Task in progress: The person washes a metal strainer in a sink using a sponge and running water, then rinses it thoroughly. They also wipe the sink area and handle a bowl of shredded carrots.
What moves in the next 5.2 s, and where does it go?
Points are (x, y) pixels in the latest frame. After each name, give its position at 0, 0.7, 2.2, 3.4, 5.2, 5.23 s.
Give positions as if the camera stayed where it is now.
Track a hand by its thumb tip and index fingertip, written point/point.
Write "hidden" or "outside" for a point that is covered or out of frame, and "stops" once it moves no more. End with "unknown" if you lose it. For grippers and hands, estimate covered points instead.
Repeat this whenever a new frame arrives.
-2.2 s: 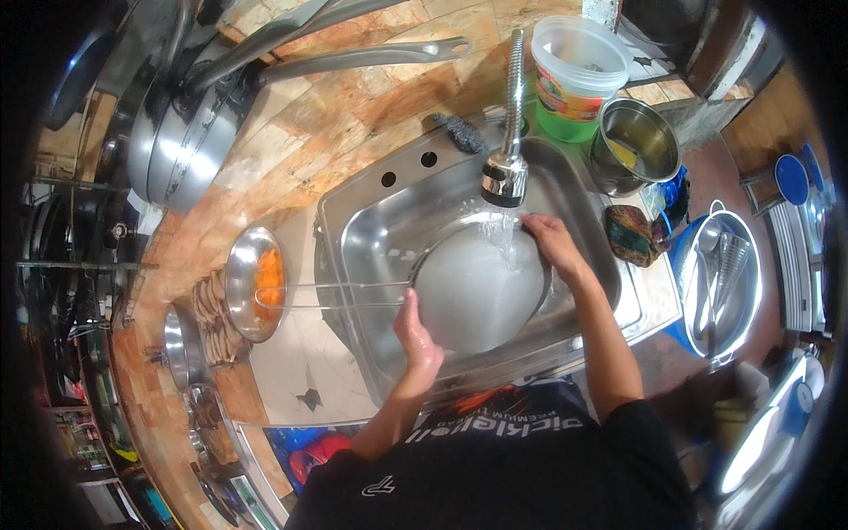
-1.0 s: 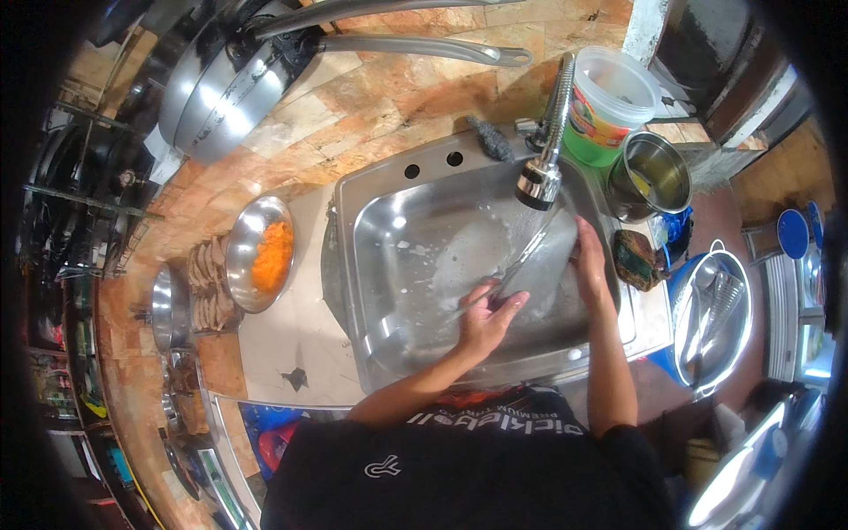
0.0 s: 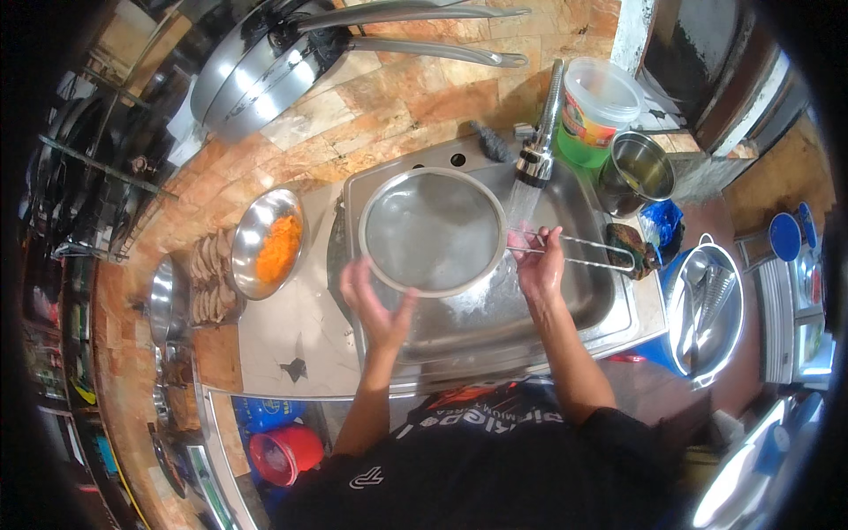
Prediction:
metal mesh strainer with wire handle: (432, 232) (372, 267) (411, 219) (351, 223) (330, 251) (329, 249)
flexible chrome faucet spray head: (534, 164) (534, 164) (503, 154) (545, 174) stops
left hand: (408, 280)/(371, 258) (329, 311)/(297, 274) (356, 243)/(334, 194) (300, 264)/(268, 230) (285, 286)/(260, 258) (284, 287)/(258, 259)
right hand: (561, 228)/(541, 233) (511, 233)/(500, 227) (500, 168)/(513, 161) (535, 187)/(541, 178) (547, 191)/(553, 177) (548, 191)/(554, 177)

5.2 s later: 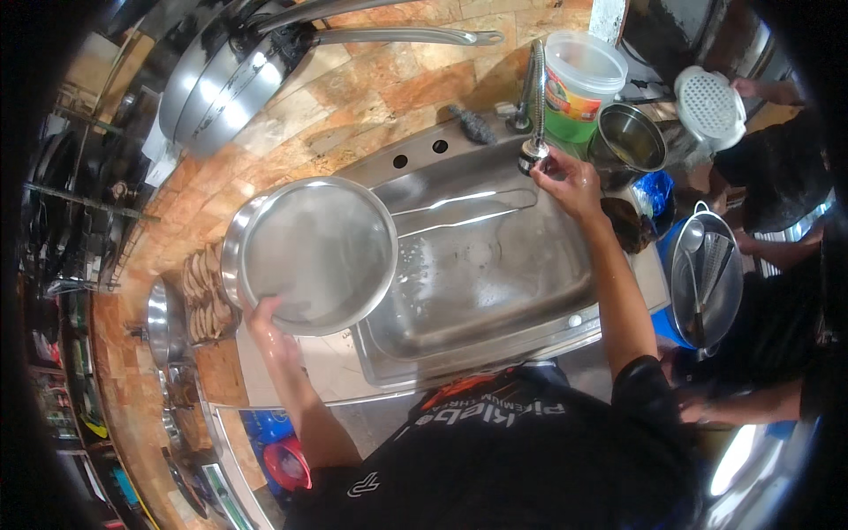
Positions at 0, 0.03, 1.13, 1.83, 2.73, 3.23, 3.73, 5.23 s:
metal mesh strainer with wire handle: (318, 256) (317, 254) (373, 281) (400, 280) (366, 227) (344, 230) (386, 253) (444, 255)
flexible chrome faucet spray head: (534, 158) (536, 156) (521, 143) stops
left hand: (277, 298)/(248, 271) (275, 299)/(246, 272) (302, 296)/(331, 292) (331, 291)/(338, 298) (409, 212)/(404, 195) (406, 214)/(399, 197) (414, 209)/(405, 192) (382, 263)/(397, 257)
right hand: (536, 171)/(541, 156) (537, 171)/(542, 156) (537, 193)/(514, 184) (547, 206)/(532, 210) (500, 221)/(490, 217) (496, 224)/(490, 217) (467, 237)/(456, 233) (617, 203)/(592, 185)

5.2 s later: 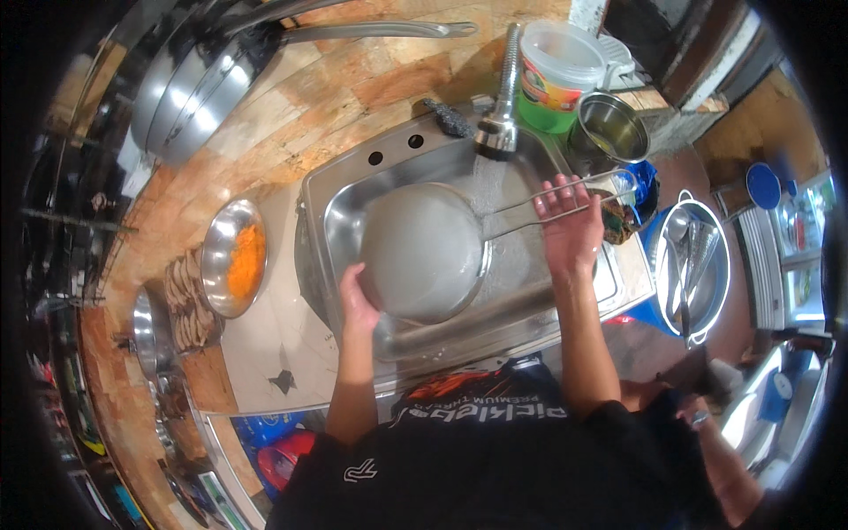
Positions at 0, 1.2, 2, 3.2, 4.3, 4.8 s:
metal mesh strainer with wire handle: (421, 253) (480, 229) (501, 222) (499, 255) (443, 272) (439, 271)
left hand: (360, 263)/(375, 256) (412, 226)/(422, 219) (430, 206)/(433, 205) (427, 214)/(447, 221) (358, 267)/(379, 251) (361, 234)/(390, 228)
right hand: (599, 195)/(572, 178) (660, 209)/(641, 219) (663, 231)/(659, 232) (671, 250)/(665, 272) (594, 296)/(562, 325) (572, 302)/(544, 327)

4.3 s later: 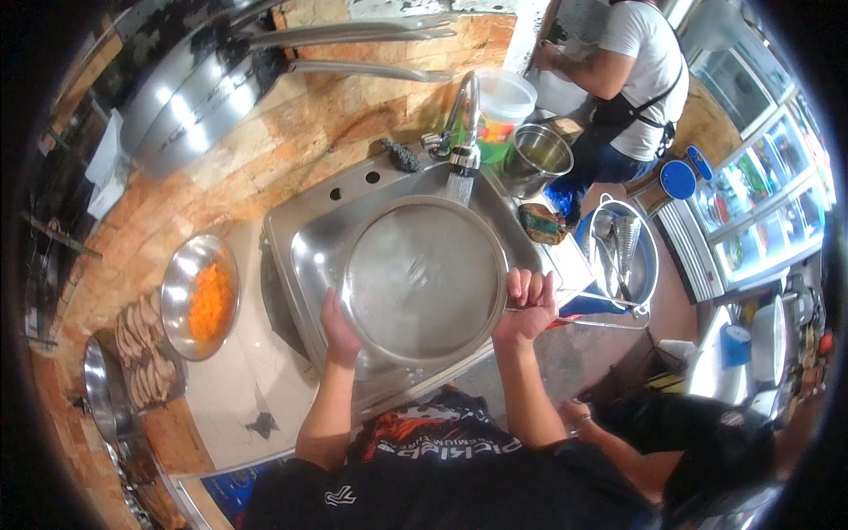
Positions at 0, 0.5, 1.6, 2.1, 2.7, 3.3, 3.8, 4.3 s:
metal mesh strainer with wire handle: (424, 280) (416, 283) (382, 261) (384, 255) (387, 253) (404, 238) (422, 239) (421, 231)
left hand: (335, 291)/(353, 275) (329, 265)/(356, 257) (294, 244)/(304, 204) (271, 264)/(287, 218) (265, 278)/(280, 229) (299, 255)/(294, 222) (327, 279)/(328, 239) (327, 279)/(328, 238)
right hand: (556, 273)/(535, 302) (540, 280)/(522, 305) (521, 253)/(512, 267) (540, 255)/(529, 279) (551, 255)/(534, 288) (523, 216)/(519, 212) (541, 199)/(536, 218) (536, 183)/(535, 201)

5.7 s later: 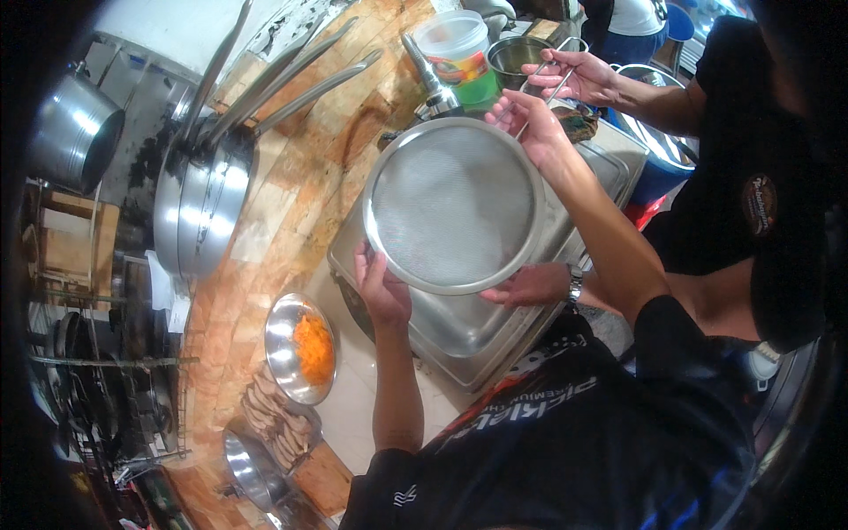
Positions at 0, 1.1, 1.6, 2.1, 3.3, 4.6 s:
metal mesh strainer with wire handle: (453, 205) (472, 222) (478, 225) (480, 224) (490, 210) (505, 210)
left hand: (380, 252)/(371, 230) (400, 261)/(389, 241) (402, 257)/(404, 245) (408, 250)/(420, 237) (439, 227)/(458, 219) (431, 204)/(404, 197)
right hand: (507, 90)/(506, 99) (524, 124)/(524, 130) (523, 128)/(523, 133) (528, 139)/(525, 143) (539, 164)/(537, 170) (548, 173)/(542, 182)

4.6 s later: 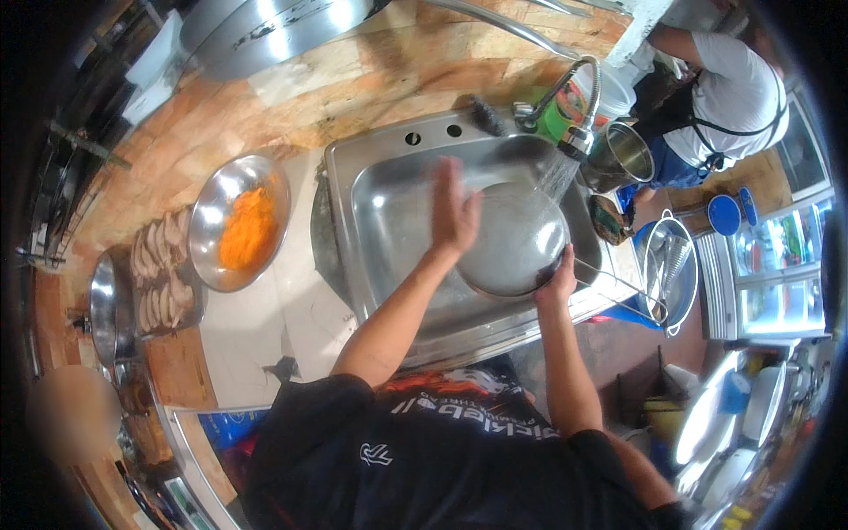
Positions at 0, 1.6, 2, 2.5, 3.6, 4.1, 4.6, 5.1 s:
metal mesh strainer with wire handle: (513, 240) (457, 246) (478, 230) (474, 231) (477, 238) (522, 242) (572, 229) (587, 219)
left hand: (476, 191)/(456, 163) (410, 221)/(387, 188) (418, 186)/(377, 117) (407, 171)/(401, 139) (489, 245)/(481, 211) (493, 193)/(485, 190) (511, 207)/(514, 213) (479, 231)/(467, 224)
right hand: (572, 245)/(556, 244) (526, 246)/(495, 239) (541, 248)/(515, 232) (538, 251)/(517, 237) (540, 244)/(522, 237) (576, 242)/(555, 244) (632, 223)/(612, 221) (630, 221)/(612, 222)

